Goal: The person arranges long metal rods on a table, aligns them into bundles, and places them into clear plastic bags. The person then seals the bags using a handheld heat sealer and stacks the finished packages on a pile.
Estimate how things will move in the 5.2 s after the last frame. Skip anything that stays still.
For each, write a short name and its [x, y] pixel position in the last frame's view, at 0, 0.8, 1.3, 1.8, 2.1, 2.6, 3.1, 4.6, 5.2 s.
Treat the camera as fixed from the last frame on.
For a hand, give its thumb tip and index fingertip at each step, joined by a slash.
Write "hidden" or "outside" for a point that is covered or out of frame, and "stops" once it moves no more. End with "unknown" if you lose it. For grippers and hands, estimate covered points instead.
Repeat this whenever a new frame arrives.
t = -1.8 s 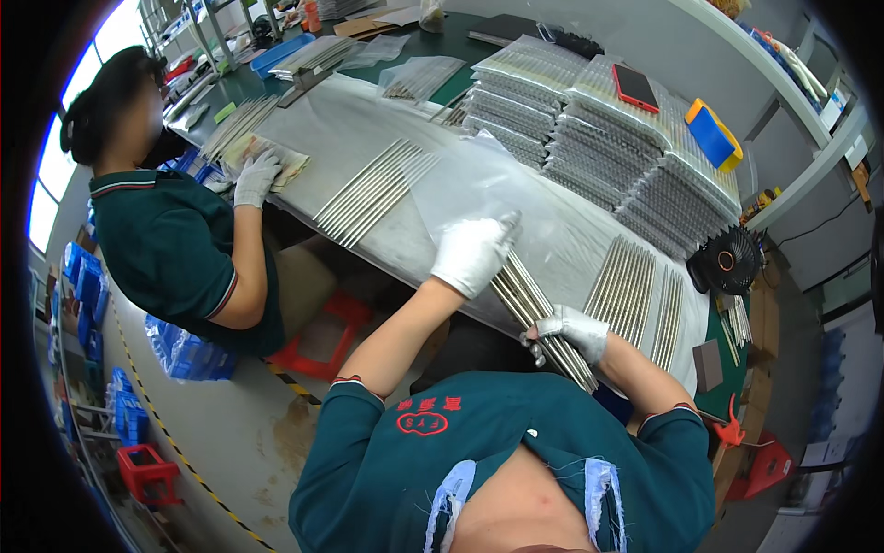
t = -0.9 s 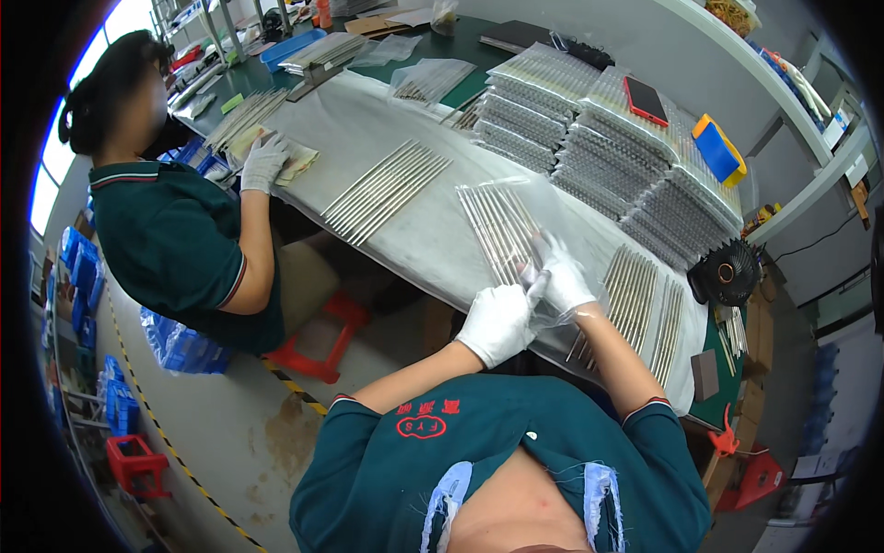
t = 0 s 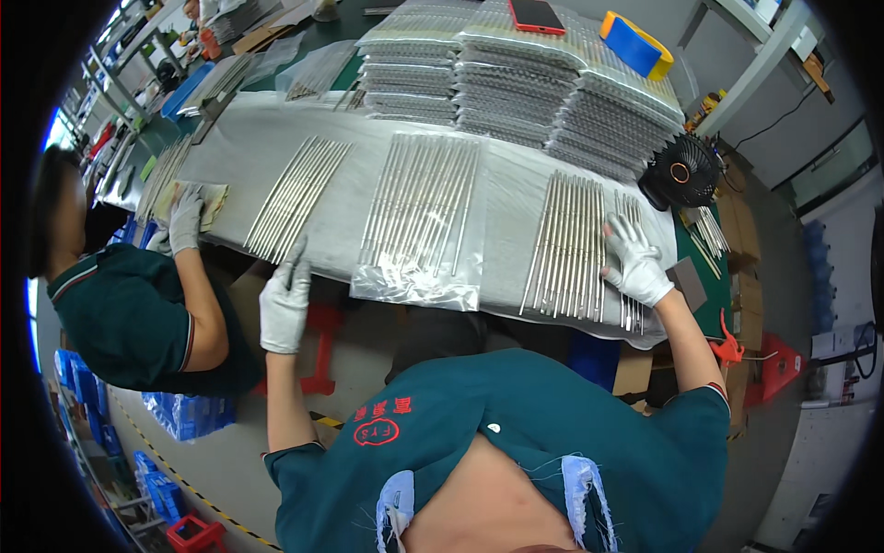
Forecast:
bundle of metal rods: [577, 249] [549, 250] [543, 267] [554, 271] [552, 270] [587, 251] [550, 131] [540, 246] [526, 201]
left hand: [308, 265]/[304, 242] [554, 192]/[552, 166] [550, 193]/[547, 180] [481, 276]/[517, 235] [528, 302]/[569, 293] [610, 264]/[634, 246] [571, 104]/[565, 90] [547, 275]/[560, 225] [548, 231]/[548, 197]
right hand: [596, 275]/[600, 228] [557, 191]/[557, 173] [555, 197]/[557, 182] [601, 308]/[597, 248] [595, 306]/[580, 266] [598, 268]/[576, 224] [533, 141]/[530, 142] [490, 253]/[485, 222] [497, 249]/[502, 203]

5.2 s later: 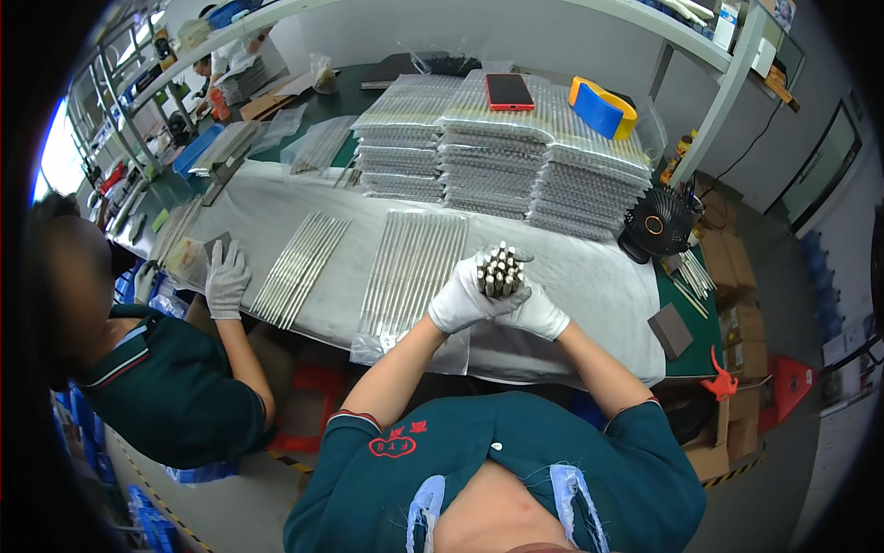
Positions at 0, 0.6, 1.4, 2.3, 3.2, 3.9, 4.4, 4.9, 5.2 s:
bundle of metal rods: [500, 274] [509, 243] [544, 315] [514, 250] [517, 346] [509, 250] [518, 246] [535, 286] [557, 311]
left hand: [525, 298]/[525, 267] [538, 249]/[533, 227] [553, 326]/[564, 284] [549, 259]/[531, 191] [520, 372]/[539, 328] [536, 273]/[536, 225] [542, 268]/[529, 235] [490, 318]/[479, 250] [394, 342]/[394, 300]
right hand: [485, 316]/[488, 273] [507, 308]/[469, 336] [532, 290]/[490, 309] [482, 289]/[480, 238] [493, 331]/[486, 316] [483, 306]/[481, 267] [482, 293]/[484, 256] [534, 278]/[521, 269] [568, 298]/[552, 290]

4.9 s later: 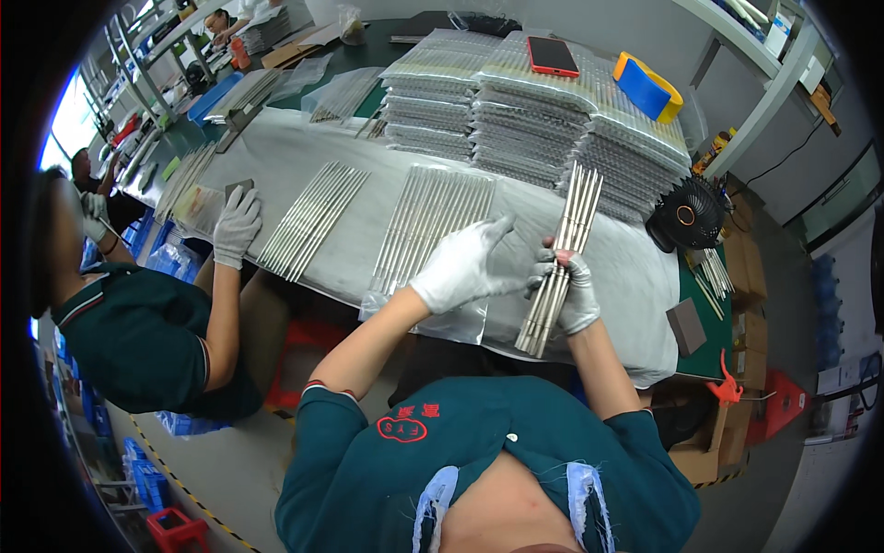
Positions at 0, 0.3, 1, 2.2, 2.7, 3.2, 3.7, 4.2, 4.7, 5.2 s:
clear plastic bag: [430, 242] [436, 247] [455, 259] [458, 240] [460, 254] [460, 247] [467, 268] [466, 271] [463, 266] [457, 265]
bundle of metal rods: [430, 229] [437, 233] [454, 253] [439, 242] hidden hidden hidden hidden hidden hidden
bundle of metal rods: [561, 260] [579, 289] [578, 296] [473, 239] hidden hidden hidden hidden hidden hidden
left hand: [512, 288]/[508, 216] [407, 303]/[411, 259] [515, 313]/[517, 301] [517, 329]/[530, 311] [522, 349]/[530, 327] [518, 306]/[499, 265] [468, 337]/[464, 275] [459, 282]/[453, 244] [482, 320]/[494, 289] [484, 345]/[491, 292]
right hand: [561, 252]/[549, 240] [592, 277]/[576, 266] [586, 294]/[567, 277] [482, 221]/[454, 224] [558, 314]/[561, 296] [520, 306]/[535, 280] [466, 374]/[465, 373] [489, 355]/[444, 375] [492, 355]/[436, 374] [503, 351]/[443, 367]

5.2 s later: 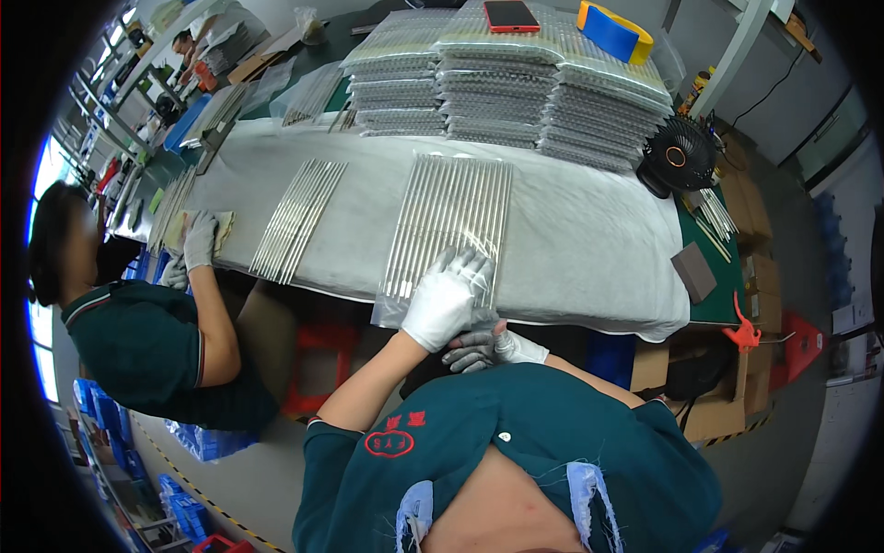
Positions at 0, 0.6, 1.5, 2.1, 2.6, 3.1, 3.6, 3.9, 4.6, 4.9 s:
clear plastic bag: [447, 238] [477, 249] [487, 262] [484, 256] stops
left hand: [488, 316]/[486, 261] [505, 303]/[488, 253] [457, 375]/[466, 352] [432, 317]/[441, 334] [424, 308]/[432, 329] [420, 306]/[433, 319] [413, 323]/[429, 335] [423, 305]/[434, 307] [449, 324]/[459, 338] [448, 327]/[461, 343]
right hand: [507, 320]/[449, 346] [536, 305]/[536, 342] [556, 341]/[528, 374] [533, 331]/[509, 333] [537, 325]/[507, 323] [539, 324]/[506, 322] [532, 344]/[516, 348] [532, 328]/[515, 329] [537, 325]/[540, 276] [541, 317]/[536, 276]

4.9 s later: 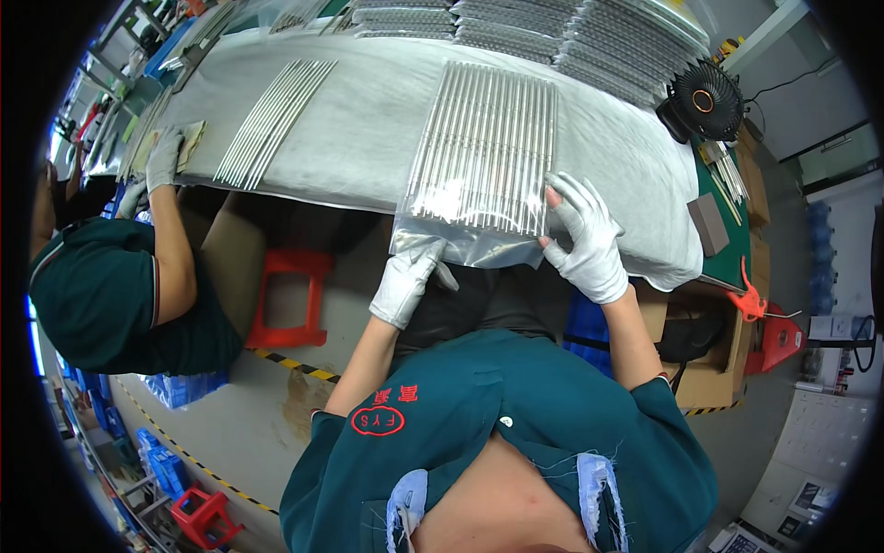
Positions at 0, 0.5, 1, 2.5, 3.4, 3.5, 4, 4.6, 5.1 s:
left hand: [436, 244]/[450, 265] [436, 246]/[452, 273] [444, 248]/[456, 260] [435, 245]/[448, 245] [408, 240]/[417, 234] stops
right hand: [547, 240]/[549, 187] [538, 237]/[536, 183] [526, 235]/[523, 180] [492, 227]/[481, 177] [472, 220]/[458, 174] [468, 220]/[454, 173] [461, 222]/[444, 175] [450, 216]/[427, 171] [438, 215]/[414, 171]

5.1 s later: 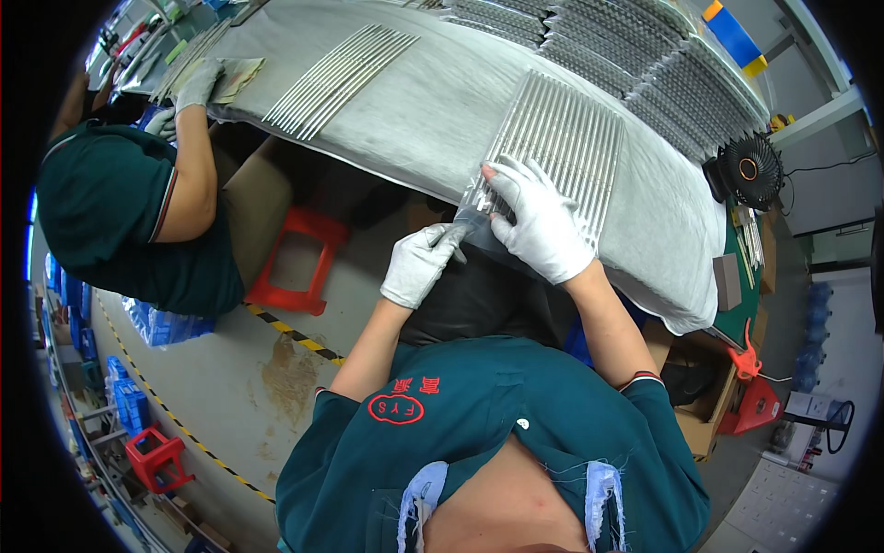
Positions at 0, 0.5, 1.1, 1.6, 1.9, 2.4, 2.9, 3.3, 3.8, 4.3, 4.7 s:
clear plastic bag: [548, 166] [555, 163] [569, 164] [590, 169] stops
blue and yellow tape dispenser: [733, 39] [733, 39] [733, 39] [743, 39] [669, 69] [592, 296] [633, 292] [683, 295] [783, 111] [752, 33] [831, 84]
strip of clear tape: hidden hidden hidden hidden hidden hidden [516, 241] [520, 223] [588, 278] [503, 326] [547, 375]
left hand: [459, 235]/[462, 232] [459, 237]/[458, 231] [457, 215]/[458, 220] [402, 227]/[410, 237] [471, 216]/[438, 123] [529, 251]/[524, 236] [471, 199]/[473, 208] [384, 138]/[389, 142] [444, 204]/[466, 156] [439, 173]/[501, 137] [560, 269]/[626, 234]
right hand: [498, 215]/[487, 166] [481, 207]/[471, 166] [618, 92]/[635, 37] [741, 43]/[754, 52] [704, 142]/[717, 130] [631, 342]/[642, 306] [666, 342]/[645, 317] [696, 334]/[703, 315] [769, 109]/[774, 118] [712, 20]/[730, 10] [680, 219]/[513, 230]

